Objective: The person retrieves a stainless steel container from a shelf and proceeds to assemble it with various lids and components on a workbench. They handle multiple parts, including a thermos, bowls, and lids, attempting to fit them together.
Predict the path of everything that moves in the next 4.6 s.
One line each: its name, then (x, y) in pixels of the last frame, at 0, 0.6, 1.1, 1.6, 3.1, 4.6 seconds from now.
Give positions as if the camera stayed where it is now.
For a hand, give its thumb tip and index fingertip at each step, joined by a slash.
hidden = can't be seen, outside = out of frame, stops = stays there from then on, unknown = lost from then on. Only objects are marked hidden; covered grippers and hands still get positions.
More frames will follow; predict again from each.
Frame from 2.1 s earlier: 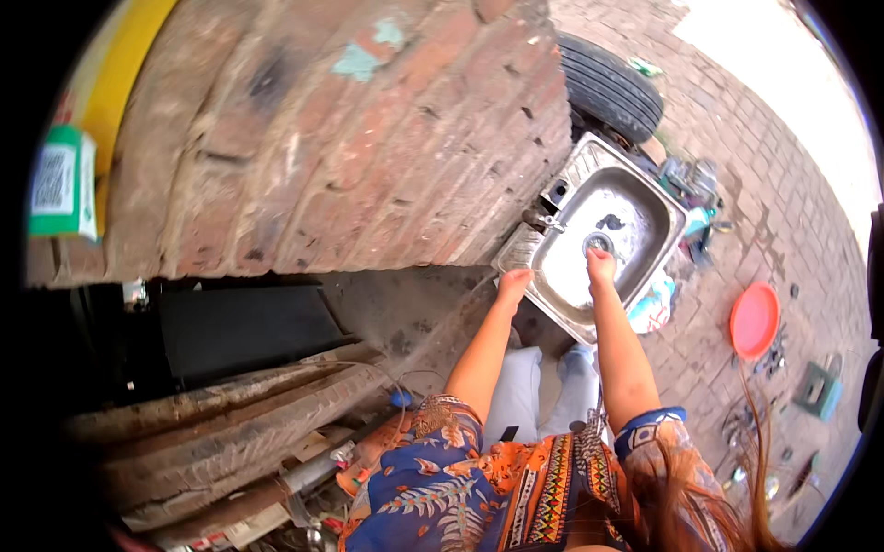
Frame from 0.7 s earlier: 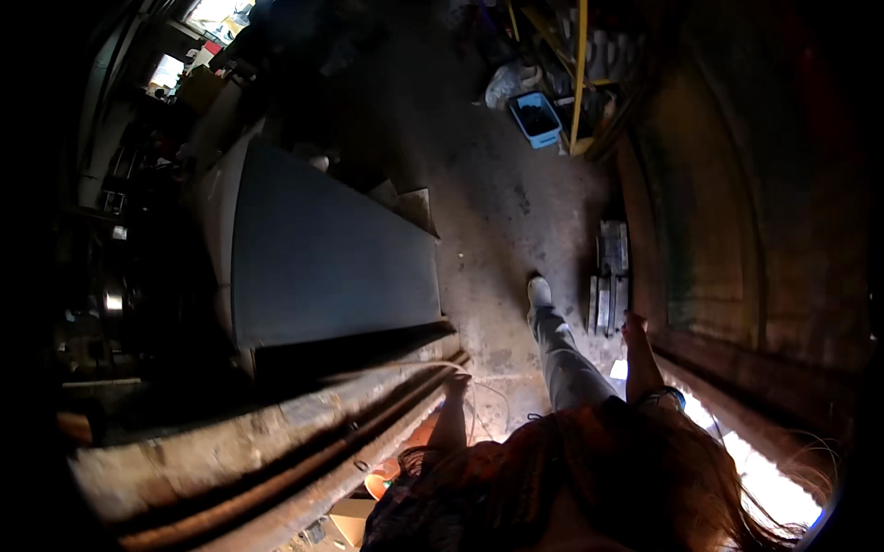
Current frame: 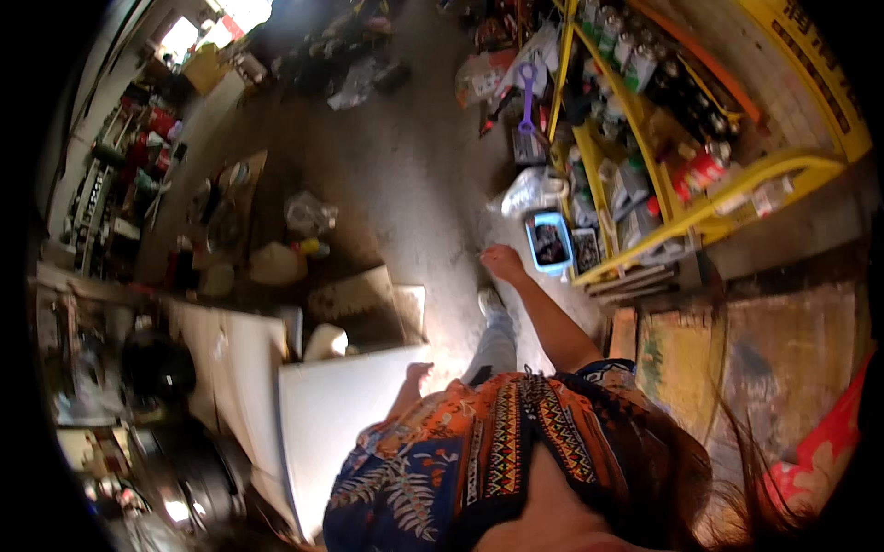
gray cloth towel: (532, 58) (532, 58) (532, 58) (534, 56) outside (508, 13)
left hand: (432, 361)/(430, 366) (390, 109)/(393, 109) (363, 108)/(362, 117) (376, 110)/(376, 116) (521, 34)/(530, 34) (535, 24)/(533, 38)
right hand: (480, 261)/(485, 260) (338, 71)/(338, 74) (393, 47)/(393, 47) (514, 77)/(517, 83) (516, 11)/(525, 18) (532, 32)/(530, 25)

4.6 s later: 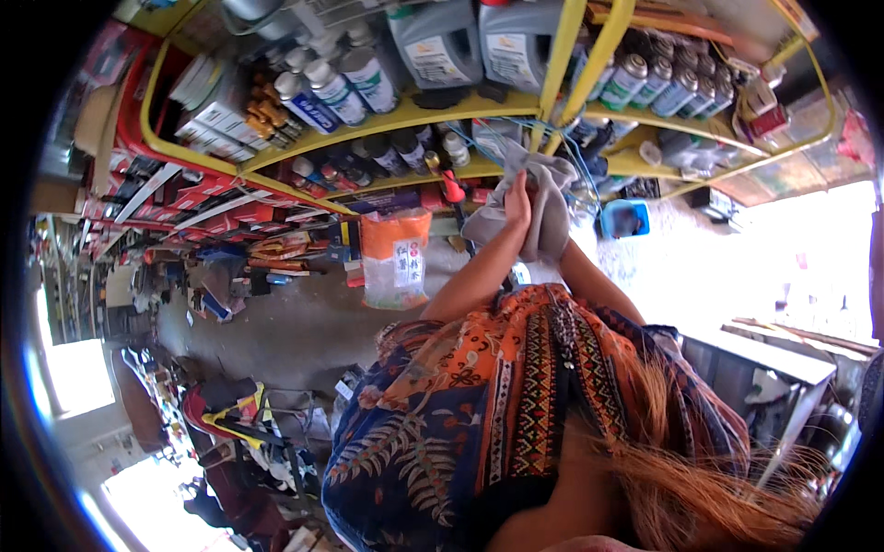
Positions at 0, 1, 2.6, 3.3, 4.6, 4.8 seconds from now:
gray cloth towel: (532, 207) (531, 219) (173, 236) stops
stack of gray and green plastic lids: (195, 80) (195, 80) (195, 80) (195, 80) (177, 99) (187, 104)
left hand: (524, 172)/(531, 182) (473, 239)/(471, 242) unknown
right hand: (545, 183)/(521, 179) (567, 218)/(569, 210) outside (217, 41)/(239, 18) (180, 69)/(188, 44) (180, 66)/(188, 40)

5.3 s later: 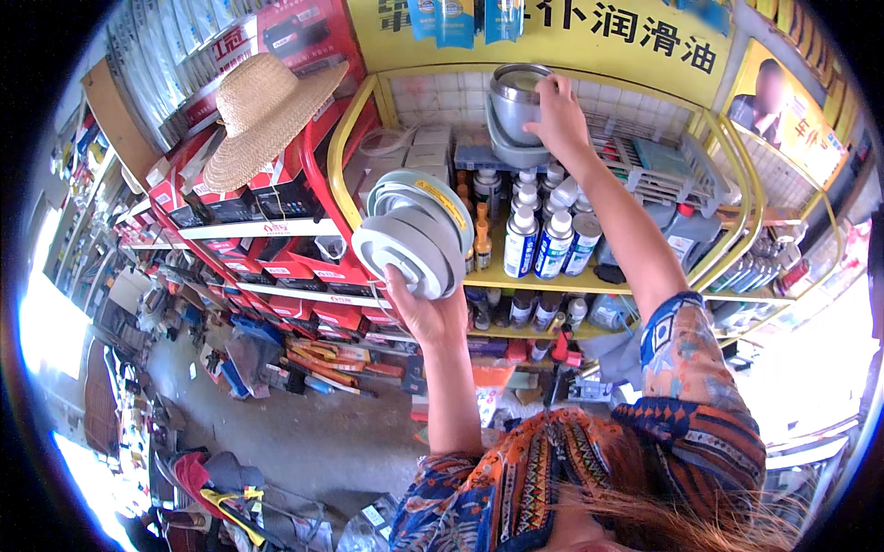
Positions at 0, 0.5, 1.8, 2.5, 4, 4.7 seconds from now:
stack of gray and green plastic lids: (413, 237) (427, 271) hidden hidden hidden hidden
steel thermos with green handle: (522, 109) (536, 185) outside outside outside outside
shallow steel insert bowl: (522, 81) (552, 169) outside outside outside outside
left hand: (385, 269)/(388, 236) (386, 314)/(393, 256) outside unknown
right hand: (531, 124)/(540, 95) (559, 228)/(580, 208) outside outside outside outside

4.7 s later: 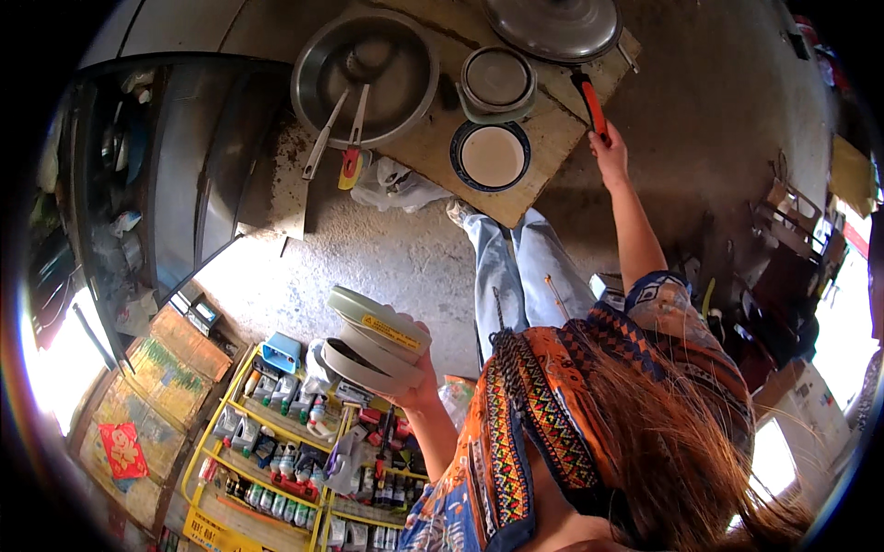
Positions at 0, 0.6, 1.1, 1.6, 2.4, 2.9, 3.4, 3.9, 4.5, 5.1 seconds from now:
stack of gray and green plastic lids: (376, 342) (417, 298) (449, 220) (455, 180) (449, 193) (486, 207) (479, 207) stops
steel thermos with green handle: (496, 86) (496, 86) (496, 86) (496, 86) (500, 94) (500, 98) (494, 102) (494, 130) (432, 159) (400, 188)
shallow steel insert bowl: (497, 77) (497, 77) (497, 77) (497, 77) (498, 83) (500, 93) (491, 97) (524, 122) (501, 133) (486, 141)
lidded pan with red handle: (555, 19) (543, 42) stops
stack of blue and white bowls: (490, 155) (488, 162) (560, 154) stops
left hand: (353, 361)/(360, 315) (393, 330)/(397, 291) (437, 227)/(439, 216) (458, 184)/(423, 173) (456, 196)/(419, 180) (492, 210)/(450, 192) (482, 207)/(440, 199) (443, 211)/(413, 201) (463, 194)/(378, 145) (392, 225)/(319, 197)
right hand: (588, 133)/(598, 120) (522, 170)/(516, 170) (586, 175)/(579, 172) (531, 159)/(540, 146) (488, 104)/(495, 65) (487, 113)/(506, 62) (491, 131)/(467, 69) (509, 170)/(494, 87) (522, 133)/(458, 118) (517, 139)/(468, 125)

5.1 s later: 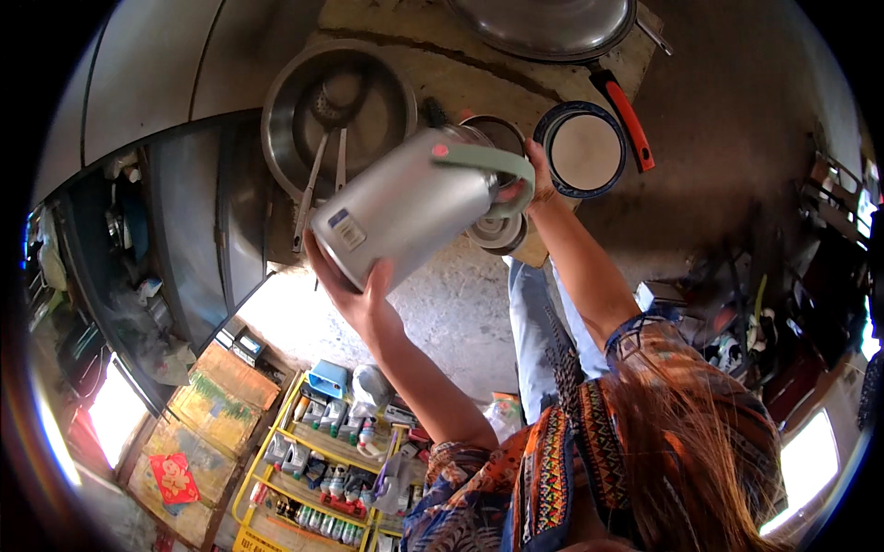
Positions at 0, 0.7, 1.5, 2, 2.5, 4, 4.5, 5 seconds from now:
steel thermos with green handle: (407, 207) (418, 238) (441, 248) (426, 269) (418, 282) hidden hidden hidden
shallow steel insert bowl: (495, 141) (509, 128) (503, 92) stops
deep steel insert bowl: hidden (479, 166) (442, 248) (452, 231) (465, 209) (553, 212) stops
stack of blue and white bowls: (580, 150) (580, 150) (580, 150) (580, 150) (580, 150) (593, 141) (580, 148) (432, 4)
left hand: (385, 261)/(310, 235) (371, 314)/(367, 263) (383, 317)/(390, 271) (416, 333)/(345, 298) (401, 348)/(346, 313) unknown
right hand: (529, 133)/(471, 125) (546, 131)/(493, 121) (504, 102)/(509, 110) (494, 173)/(455, 196) (481, 204)/(452, 205) (605, 175)/(600, 174) (601, 180)/(595, 184) (458, 28)/(456, 34)

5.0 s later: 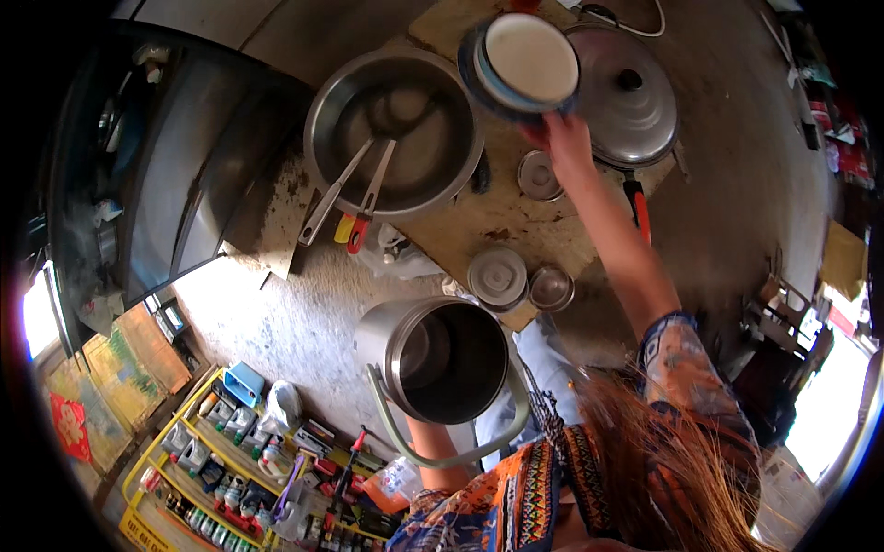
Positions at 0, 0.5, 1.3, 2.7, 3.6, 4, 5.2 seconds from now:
shallow steel insert bowl: (541, 175) (541, 175) (541, 175) (626, 355) (589, 231) stops
lidded pan with red handle: (619, 97) (619, 97) (609, 120) (620, 151) stops
stack of blue and white bowls: (522, 66) (472, 40) hidden hidden hidden hidden hidden
right hand: (545, 102)/(535, 104) (481, 40)/(475, 46) (649, 229)/(664, 211) (637, 345)/(641, 348) (602, 245)/(608, 243) (580, 249)/(575, 237) (492, 320)/(483, 315)

